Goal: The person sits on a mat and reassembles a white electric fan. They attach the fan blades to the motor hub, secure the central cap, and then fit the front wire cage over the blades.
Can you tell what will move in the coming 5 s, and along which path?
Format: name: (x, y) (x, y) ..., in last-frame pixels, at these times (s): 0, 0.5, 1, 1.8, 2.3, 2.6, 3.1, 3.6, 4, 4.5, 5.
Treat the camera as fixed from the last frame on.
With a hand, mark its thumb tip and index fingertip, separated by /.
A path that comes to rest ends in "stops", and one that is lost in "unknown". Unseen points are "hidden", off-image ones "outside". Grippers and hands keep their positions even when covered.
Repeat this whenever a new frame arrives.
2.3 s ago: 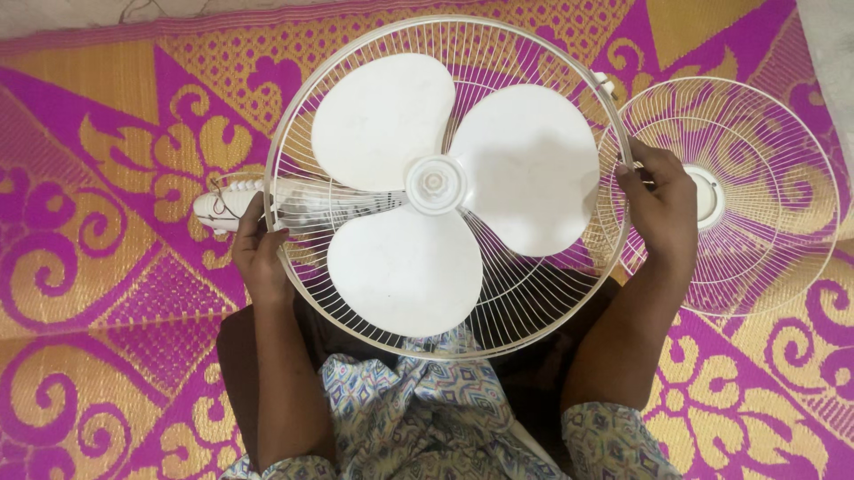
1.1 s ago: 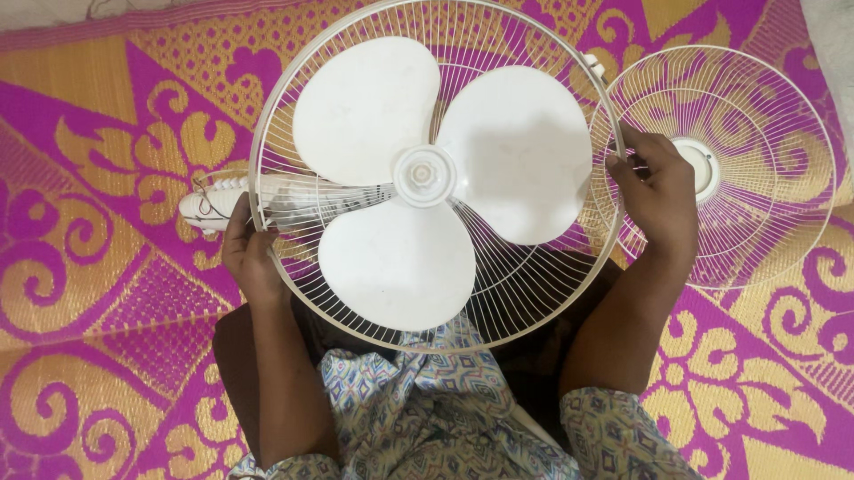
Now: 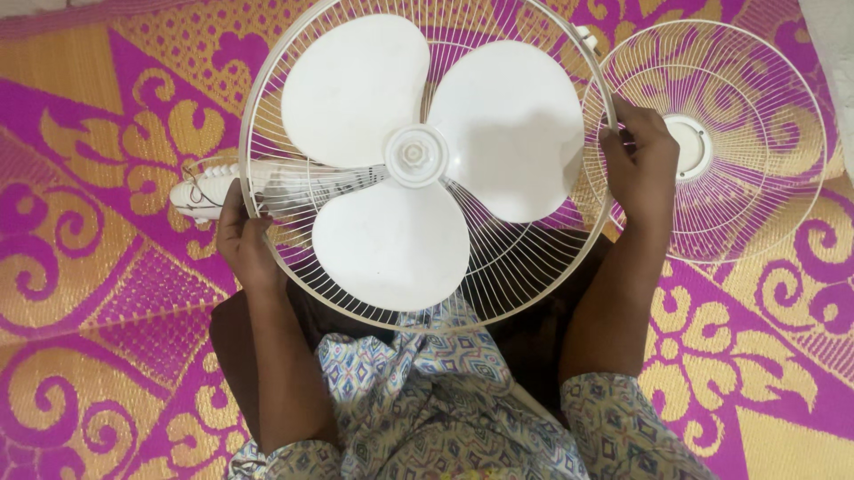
white plastic fan guard rim ring: (428, 152) (431, 150) (429, 141) (428, 150) (431, 154) (432, 150) (433, 138) (432, 130) (433, 130) (435, 124) (447, 125)
left hand: (263, 219)/(240, 180) (267, 209)/(247, 172) (270, 203)/(255, 164) (280, 200)/(264, 166) (287, 204)/(261, 169) (287, 204)/(262, 172) (326, 217)/(305, 190) (485, 295)/(490, 272) (471, 290)/(483, 274) (446, 289)/(456, 278) (452, 291)/(462, 276)
right hand: (603, 132)/(610, 94) (602, 136)/(610, 100) (592, 161)/(605, 131) (592, 166)/(603, 136) (583, 180)/(604, 144) (564, 206)/(585, 170) (555, 210)/(577, 174) (563, 200)/(594, 172) (491, 250)/(493, 243) (472, 281)/(488, 264) (479, 280)/(491, 266)

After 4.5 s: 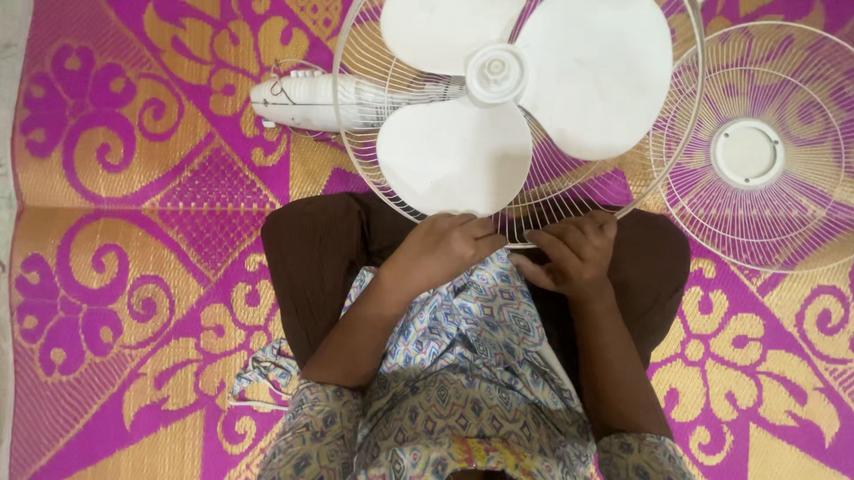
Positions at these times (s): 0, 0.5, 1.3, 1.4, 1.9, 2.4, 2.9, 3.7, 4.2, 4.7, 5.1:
white plastic fan guard rim ring: (518, 73) (529, 77) (566, 94) (576, 72) (508, 23) (488, 45) (483, 55) (472, 66) stops
left hand: (483, 250)/(496, 241) (489, 253)/(503, 241) (475, 250)/(484, 241) (462, 233)/(464, 221) (308, 98)/(338, 86) (307, 108)/(318, 96) (300, 95)/(306, 83) (290, 93)/(297, 82) stops
right hand: (511, 248)/(532, 235) (518, 250)/(535, 238) (665, 174)/(715, 142) (671, 168)/(723, 133) (669, 102)/(725, 45) (667, 86)/(698, 50) (668, 84)/(696, 54) (652, 96)/(680, 65) stops

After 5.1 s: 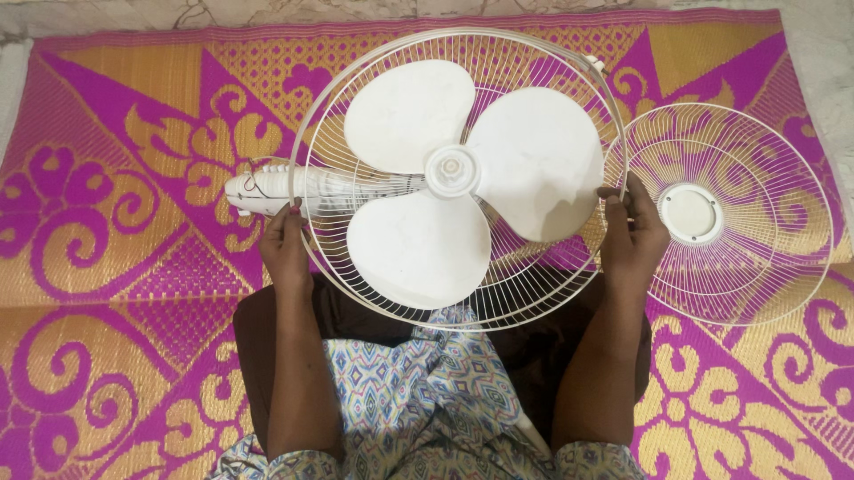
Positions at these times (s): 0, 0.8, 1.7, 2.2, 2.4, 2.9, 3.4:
right hand: (613, 198)/(627, 172) (613, 209)/(628, 180) (619, 212)/(632, 186) (618, 215)/(632, 189) stops

